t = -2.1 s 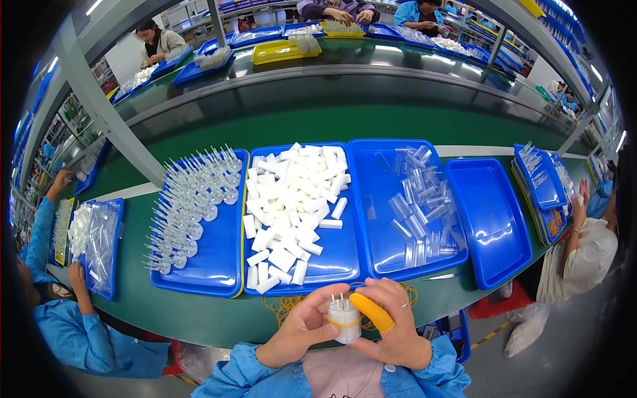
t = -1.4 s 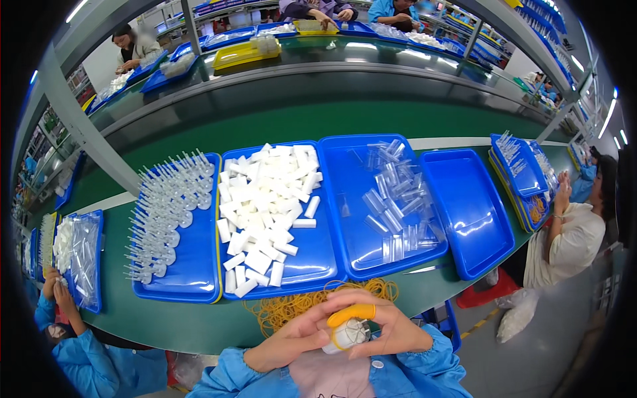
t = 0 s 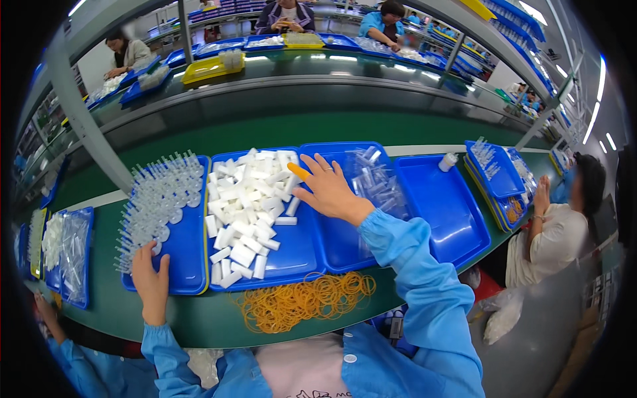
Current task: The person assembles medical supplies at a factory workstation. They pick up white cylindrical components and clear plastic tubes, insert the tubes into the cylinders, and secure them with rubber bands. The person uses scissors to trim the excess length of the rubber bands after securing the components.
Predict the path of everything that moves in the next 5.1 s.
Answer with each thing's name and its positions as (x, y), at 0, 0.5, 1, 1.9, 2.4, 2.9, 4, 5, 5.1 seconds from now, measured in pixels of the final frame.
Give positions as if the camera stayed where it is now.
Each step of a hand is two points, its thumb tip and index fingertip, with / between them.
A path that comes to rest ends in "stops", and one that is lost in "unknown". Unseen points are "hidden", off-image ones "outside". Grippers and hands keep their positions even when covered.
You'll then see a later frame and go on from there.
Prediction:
round plastic base with pins: hidden (150, 247) (220, 303) (295, 322) (281, 307) (268, 304) (278, 307) (279, 301) (279, 302)
white cylindrical component: hidden hidden (306, 261) (333, 282) (289, 289) (277, 287) hidden hidden hidden
white cylindrical component: hidden hidden hidden hidden hidden (295, 242) (290, 296) (288, 287) (289, 287)
left hand: (164, 260)/(154, 244) (151, 253)/(144, 245) (219, 304)/(210, 292) (293, 330)/(295, 313) (282, 312)/(277, 299) (269, 308)/(264, 296) (279, 312)/(277, 297) (275, 306)/(279, 294) (275, 306)/(279, 294)
right hand: (297, 191)/(299, 172) (285, 206)/(290, 195) (314, 255)/(301, 250) (342, 271)/(335, 260) (306, 265)/(301, 254) (296, 249)/(293, 242) (290, 284)/(286, 275) (299, 232)/(291, 229) (300, 231)/(292, 228)

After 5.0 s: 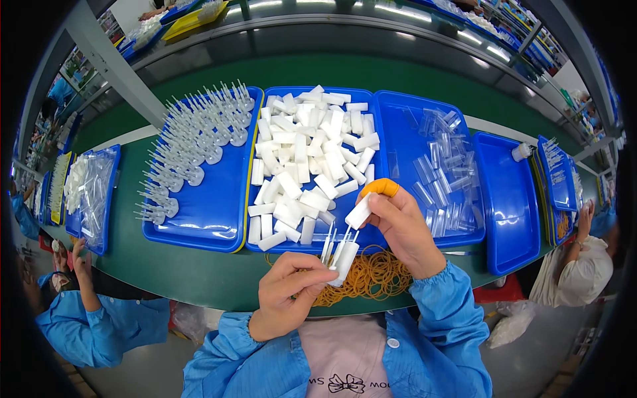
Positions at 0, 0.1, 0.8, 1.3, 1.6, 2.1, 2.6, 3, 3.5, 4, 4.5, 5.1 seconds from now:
round plastic base with pins: (330, 278) (330, 278) (326, 275) (315, 267) (329, 276) (328, 277) (321, 268) (319, 270) (320, 270) (322, 271) (320, 272) (335, 284)
white cylindrical component: (360, 211) (362, 210) (345, 258) (329, 248) (344, 258) hidden hidden hidden hidden hidden hidden hidden
white cylindrical component: hidden hidden hidden (351, 196) (359, 211) (345, 256) (334, 251) (333, 252) (335, 251) (336, 253) (334, 254) hidden
white cylindrical component: hidden hidden hidden hidden hidden hidden hidden hidden hidden hidden (361, 208) (358, 222)
left hand: (324, 282)/(333, 271) (324, 281)/(334, 270) (320, 279)/(320, 261) (310, 270)/(314, 257) (324, 282)/(334, 269) (321, 282)/(332, 265) (313, 271)/(314, 259) (310, 270)/(313, 261) (312, 271)/(314, 261) (311, 273)/(316, 263) (311, 273)/(315, 263) (324, 289)/(338, 280)
right hand: (370, 196)/(360, 189) (372, 195)/(362, 188) (355, 220)/(351, 213) (352, 206)/(354, 192) (368, 196)/(360, 191) (355, 234)/(349, 229) (336, 198)/(342, 187) (327, 198)/(329, 182) (358, 195)/(352, 182) (347, 202)/(357, 185) (358, 215)/(360, 199) (363, 207)/(353, 205)

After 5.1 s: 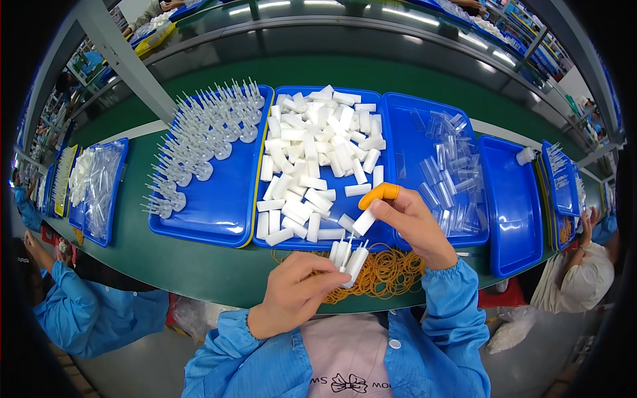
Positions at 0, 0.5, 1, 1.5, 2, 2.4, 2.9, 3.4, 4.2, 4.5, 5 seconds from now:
round plastic base with pins: (341, 281) (344, 282) (335, 280) (324, 269) (336, 280) (333, 282) (336, 283) (333, 283) (328, 266) (320, 258) (328, 272)
white cylindrical component: (366, 220) (362, 266) (350, 270) (346, 261) hidden hidden hidden hidden hidden hidden hidden
clear plastic tube: hidden hidden hidden hidden (394, 246) (406, 251) (391, 254) (386, 261) (379, 254) (372, 253) (355, 275)
left hand: (330, 285)/(345, 276) (337, 286)/(347, 274) (346, 289)/(326, 232) (333, 276)/(324, 233) (345, 293)/(340, 249) (342, 296)/(341, 259) (343, 298)/(344, 262) (344, 299)/(343, 266) (325, 278)/(324, 244) (323, 272)/(317, 238) (332, 287)/(326, 254)
right hand: (371, 204)/(361, 203) (356, 248)/(358, 244) (366, 249)/(354, 230) (404, 187)/(401, 165) (387, 257)/(396, 220) (404, 260)/(427, 227) (390, 263)/(404, 232) (386, 274)/(406, 241) (386, 260)/(398, 233) (388, 253)/(395, 235) (369, 275)/(378, 260)

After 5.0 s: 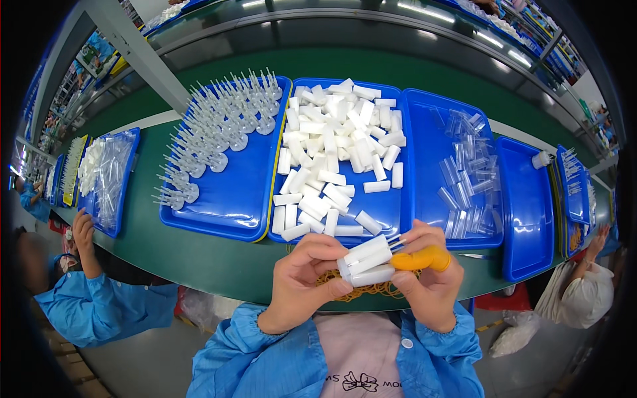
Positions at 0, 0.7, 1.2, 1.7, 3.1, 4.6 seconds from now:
round plastic base with pins: (345, 271) (332, 245) (346, 255) (348, 261) (349, 249) (340, 250)
clear plastic tube: (373, 276) (361, 253) (377, 262) (381, 265) hidden hidden
clear plastic tube: hidden (453, 176) (432, 218) (420, 231) (417, 233) (369, 251)
left hand: (349, 287)/(344, 253) (334, 260)/(327, 220) (349, 271)/(344, 228) (355, 279)/(343, 231) (350, 267)/(346, 230) (344, 266)/(338, 232)
right hand: (387, 276)/(397, 261) (447, 199)/(454, 170) (444, 227)/(451, 187) (434, 240)/(441, 198) (429, 235)/(428, 218) (440, 220)/(447, 194)

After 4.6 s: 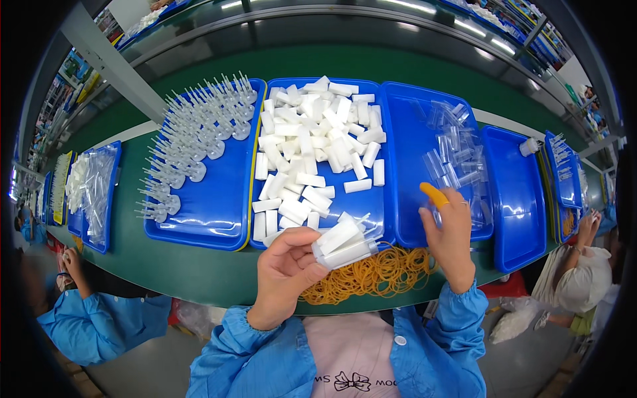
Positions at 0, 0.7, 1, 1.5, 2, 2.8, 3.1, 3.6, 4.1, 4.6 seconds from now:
round plastic base with pins: (321, 255) (343, 272) (344, 273) (350, 283) (341, 260) (345, 270) (332, 262) (337, 265) (351, 273) (358, 283)
clear plastic tube: hidden (407, 232) (409, 239) (406, 247) (401, 246) (377, 271) (365, 260) (369, 263) hidden hidden
clear plastic tube: hidden hidden hidden hidden hidden hidden hidden (427, 217) (419, 242) (412, 258)
left hand: (326, 270)/(318, 236) (348, 288)/(338, 258) (348, 289)/(338, 260) (355, 297)/(364, 261) (347, 279)/(344, 239) (349, 287)/(343, 251) (333, 277)/(330, 244) (339, 280)/(333, 246) (353, 288)/(352, 256) (360, 290)/(367, 258)
right hand: (425, 216)/(431, 188) (418, 233)/(422, 206) (419, 239)/(421, 211) (414, 253)/(426, 221) (419, 248)/(423, 228) (396, 268)/(402, 257) (433, 229)/(442, 202) (437, 222)/(443, 194) (427, 249)/(436, 214) (423, 268)/(429, 240)

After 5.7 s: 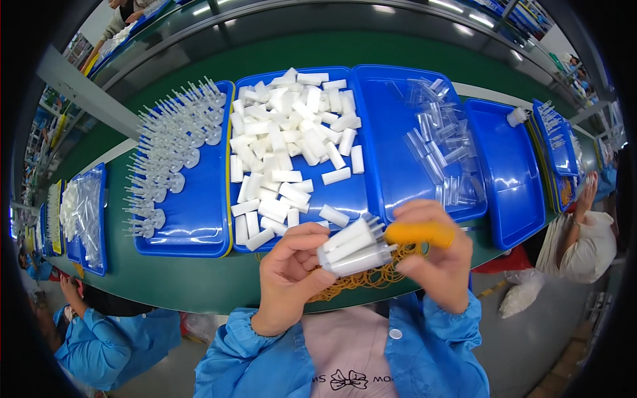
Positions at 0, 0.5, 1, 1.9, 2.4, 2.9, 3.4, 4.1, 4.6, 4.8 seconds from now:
round plastic base with pins: (326, 259) (322, 258) (343, 269) (348, 278) (353, 283) (361, 313) (361, 296) (286, 271) (338, 321) hidden
clear plastic tube: hidden (423, 191) (417, 218) (415, 235) (413, 247) (385, 273) (365, 273) hidden hidden hidden
yellow rubber band: hidden hidden hidden hidden hidden hidden hidden (366, 238) (390, 282) hidden
left hand: (333, 275)/(323, 239) (328, 274)/(318, 234) (351, 288)/(336, 256) (358, 292)/(351, 251) (360, 298)/(372, 270) (363, 287)/(388, 256) (346, 262)/(379, 253) (300, 267)/(296, 233) (358, 349)/(373, 315) (371, 318)/(368, 286)
right hand: (392, 266)/(396, 238) (421, 202)/(429, 184) (423, 219)/(430, 186) (420, 239)/(433, 206) (417, 262)/(429, 222) (393, 282)/(390, 237) (354, 309)/(359, 239) (379, 235)/(383, 223) (407, 255)/(397, 247) (345, 307)/(344, 293)

